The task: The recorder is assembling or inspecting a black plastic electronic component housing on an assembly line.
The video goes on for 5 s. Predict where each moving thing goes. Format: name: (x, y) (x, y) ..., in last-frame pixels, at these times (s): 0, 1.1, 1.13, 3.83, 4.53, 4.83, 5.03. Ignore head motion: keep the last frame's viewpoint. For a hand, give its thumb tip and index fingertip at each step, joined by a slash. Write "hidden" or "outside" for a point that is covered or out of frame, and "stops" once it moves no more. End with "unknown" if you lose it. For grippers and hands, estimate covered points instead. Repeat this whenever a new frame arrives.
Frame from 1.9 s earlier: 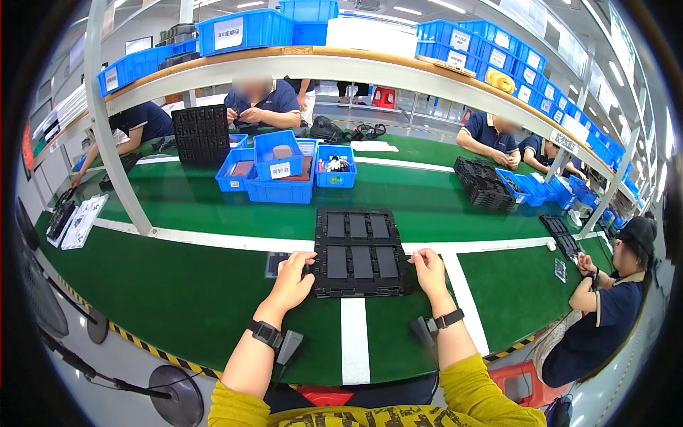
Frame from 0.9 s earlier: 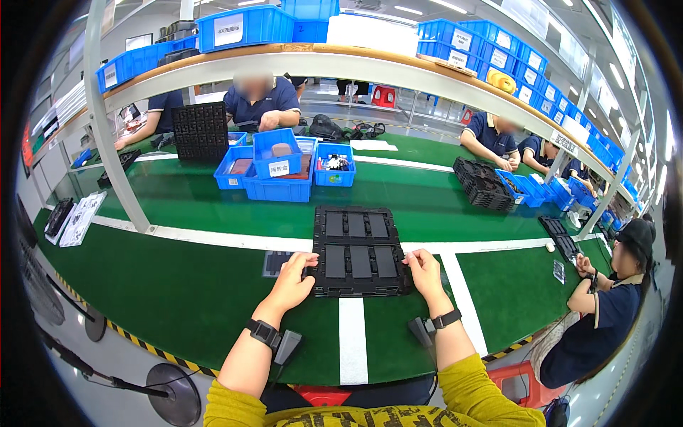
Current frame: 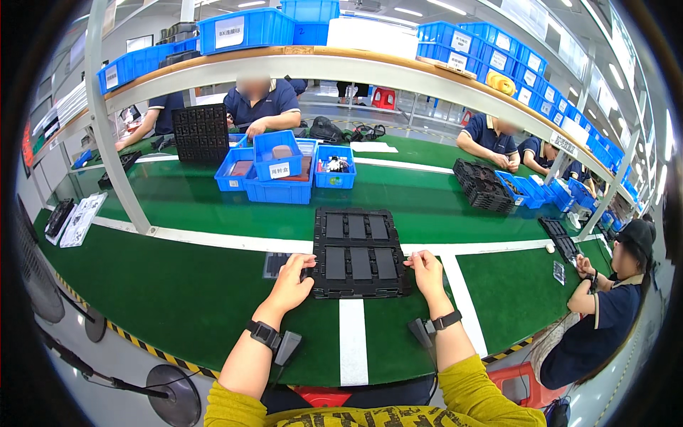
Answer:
left hand: (306, 279)/(312, 259) (298, 274)/(304, 256) (298, 274)/(304, 256) (292, 258)/(292, 256) stops

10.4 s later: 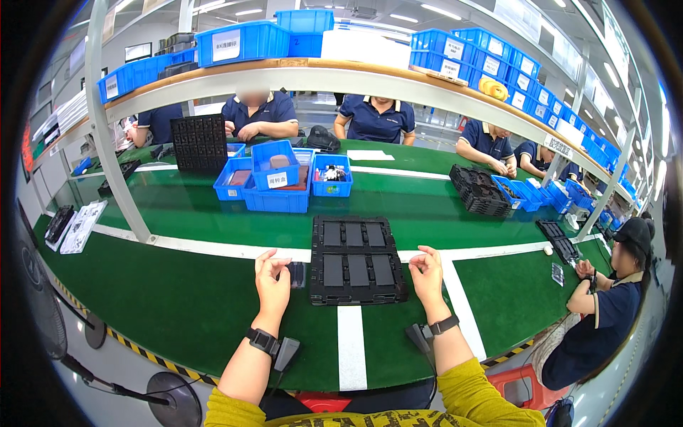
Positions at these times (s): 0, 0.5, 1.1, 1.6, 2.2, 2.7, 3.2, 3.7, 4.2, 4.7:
left hand: (285, 268)/(287, 264) (281, 269)/(283, 263) (284, 262)/(277, 256) (266, 260)/(262, 251) (276, 270)/(266, 255) (259, 263)/(249, 250) (290, 263)/(299, 277) (312, 282)/(313, 287) (314, 285)/(313, 285) (315, 294)/(311, 285)
right hand: (412, 265)/(413, 261) (418, 263)/(413, 262) (414, 260)/(423, 245) (419, 260)/(422, 246) (415, 262)/(415, 251) (412, 264)/(412, 253) (409, 258)/(406, 269) stops

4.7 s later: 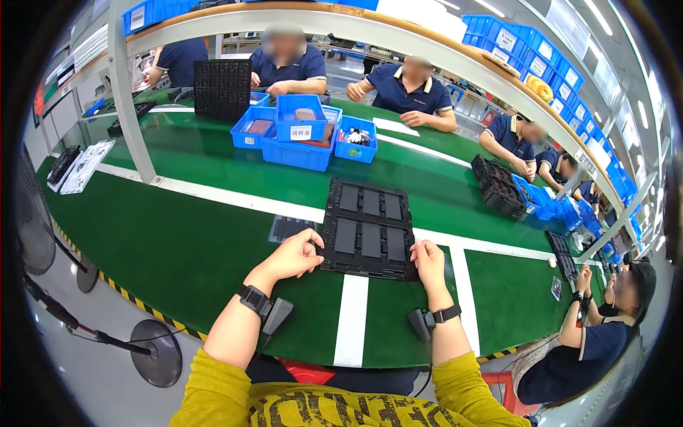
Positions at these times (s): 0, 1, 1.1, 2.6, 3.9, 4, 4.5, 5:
right hand: (417, 241)/(412, 251) (414, 277)/(421, 278) (413, 278)/(420, 279) (415, 278)/(422, 282) (415, 255)/(421, 275) (420, 249)/(424, 268) stops

